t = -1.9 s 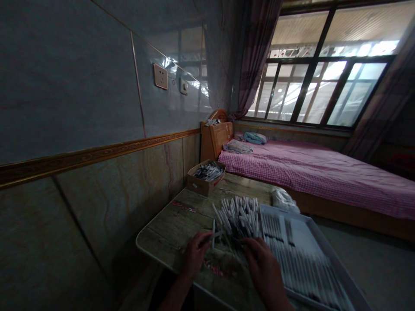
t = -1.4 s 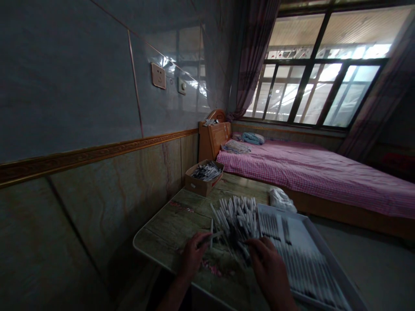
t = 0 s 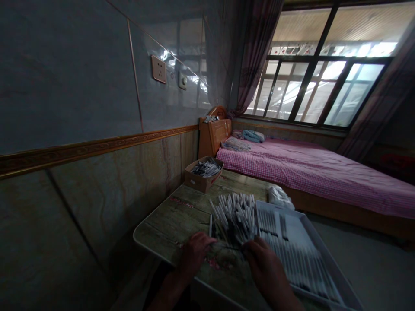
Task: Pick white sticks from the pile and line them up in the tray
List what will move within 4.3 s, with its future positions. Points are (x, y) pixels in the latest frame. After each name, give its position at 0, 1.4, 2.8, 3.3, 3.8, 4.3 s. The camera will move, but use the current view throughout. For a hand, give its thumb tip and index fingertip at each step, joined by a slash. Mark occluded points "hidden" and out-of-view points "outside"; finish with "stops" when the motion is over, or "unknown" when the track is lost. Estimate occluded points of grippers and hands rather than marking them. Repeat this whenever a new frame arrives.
white stick: (217, 242) (211, 234) (214, 240) stops
left hand: (209, 244)/(216, 244) (201, 240)/(207, 236) (201, 245)/(211, 239) (201, 245)/(212, 239) (201, 246)/(212, 239) (201, 247)/(213, 242)
right hand: (248, 250)/(242, 257) (228, 240)/(224, 238) (225, 243)/(222, 241) (225, 244)/(221, 242) (225, 245)/(221, 242) (224, 244)/(219, 244)

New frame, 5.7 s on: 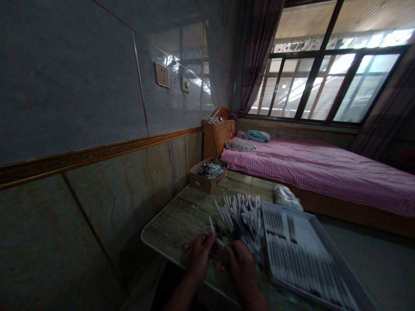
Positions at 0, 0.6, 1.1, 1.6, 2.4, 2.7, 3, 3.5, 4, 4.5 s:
white stick: (219, 243) (217, 242) (217, 240) (217, 241) (236, 233) (239, 230) (244, 230) (244, 230) (243, 231) (234, 230)
left hand: (215, 234)/(215, 241) (216, 234)/(217, 241) (216, 234)/(216, 239) (217, 235)/(217, 240) (211, 231)/(214, 227) (209, 217)/(214, 215) (216, 210)/(223, 210) (228, 212)/(234, 210) (229, 213)/(233, 212) (212, 217)/(208, 213)
right hand: (228, 246)/(228, 256) (229, 246)/(228, 259) (229, 246)/(228, 259) (227, 246)/(228, 259) (240, 239)/(235, 239) (244, 238)/(238, 238) (248, 240)/(242, 238) (247, 241)/(241, 238) (247, 240)/(240, 238) (242, 240)/(236, 234)

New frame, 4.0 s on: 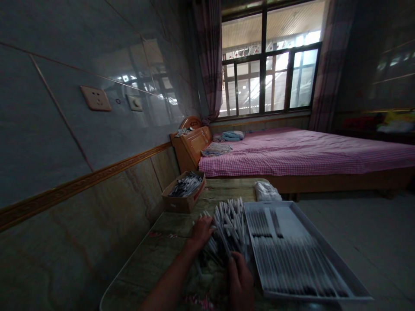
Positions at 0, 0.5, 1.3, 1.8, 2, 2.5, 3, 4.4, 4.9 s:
white stick: (226, 248) (214, 251) (203, 256) (202, 258) (202, 258) (205, 261) (203, 263) (274, 221) (269, 220)
left hand: (212, 230)/(216, 226) (189, 244)/(186, 240) (190, 251)/(190, 250) (187, 253)/(187, 249) (189, 253)/(189, 250) (195, 254)/(193, 255) (193, 253)/(194, 250) (193, 250)/(196, 246) (194, 250)/(195, 246)
right hand: (231, 258)/(225, 256) (224, 261)/(219, 256) (219, 267)/(214, 260) (219, 267)/(213, 261) (220, 269)/(213, 260) (223, 267)/(214, 265) (220, 275)/(215, 275) (276, 220)/(277, 221) (272, 224)/(271, 221)

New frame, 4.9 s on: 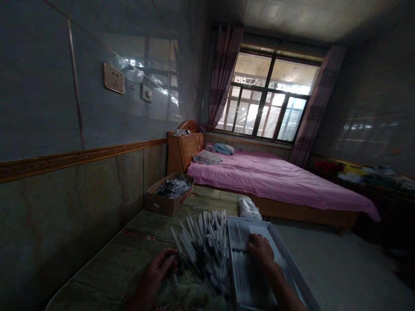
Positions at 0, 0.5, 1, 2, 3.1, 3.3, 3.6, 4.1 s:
left hand: (176, 256)/(176, 253) (176, 256)/(176, 253) (177, 255)/(177, 253) (176, 255)/(176, 255) (173, 255)/(174, 257) (172, 255)/(173, 256) (172, 253)/(174, 251) (171, 240)/(178, 242)
right hand: (251, 242)/(250, 239) (241, 239)/(241, 227) (238, 243)/(235, 233) (239, 237)/(234, 230) (205, 259)/(202, 261) (205, 256)/(204, 260) (202, 261)/(202, 267) (196, 281)/(192, 278)

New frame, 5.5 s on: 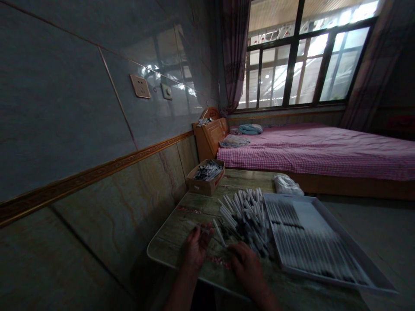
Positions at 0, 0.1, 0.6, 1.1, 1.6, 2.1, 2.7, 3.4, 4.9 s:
white stick: (204, 230) (203, 229) (206, 229) (207, 232) (211, 230) (219, 232) (221, 233) (222, 235) (219, 239)
left hand: (202, 227)/(200, 227) (201, 227)/(199, 227) (210, 230)/(209, 230) (205, 233)/(202, 230) (209, 234)/(205, 231) (214, 235)/(212, 232) (216, 235)/(213, 233) (218, 236)/(215, 236) (217, 237)/(214, 237)
right hand: (233, 254)/(226, 253) (234, 254)/(226, 253) (230, 252)/(225, 245) (235, 238)/(228, 237) (232, 237)/(227, 237) (230, 235)/(229, 233) (230, 234)/(228, 232) (231, 232)/(230, 232) (230, 236)/(229, 245)

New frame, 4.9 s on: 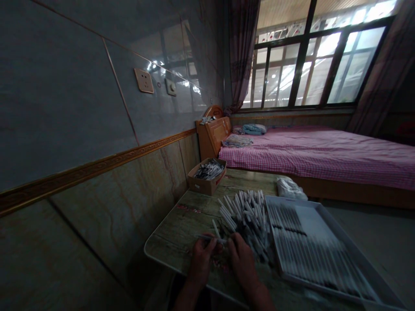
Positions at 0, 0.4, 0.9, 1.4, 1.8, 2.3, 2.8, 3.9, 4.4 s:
white stick: (218, 241) (217, 241) (216, 240) (215, 239) (213, 239) (218, 230) (239, 219) (217, 234) (216, 236)
left hand: (216, 238)/(213, 238) (216, 238)/(213, 238) (217, 239)/(214, 239) (216, 238)/(214, 239) (216, 237)/(215, 239) (226, 234)/(222, 232) (247, 214)/(248, 211) (203, 233)/(199, 229) (201, 236)/(201, 231)
right hand: (230, 239)/(228, 248) (229, 239)/(228, 248) (229, 240)/(228, 252) (229, 240)/(225, 253) (227, 242)/(222, 255) (232, 238)/(226, 251) (247, 234)/(237, 240) (232, 242)/(228, 238) (232, 243)/(227, 240)

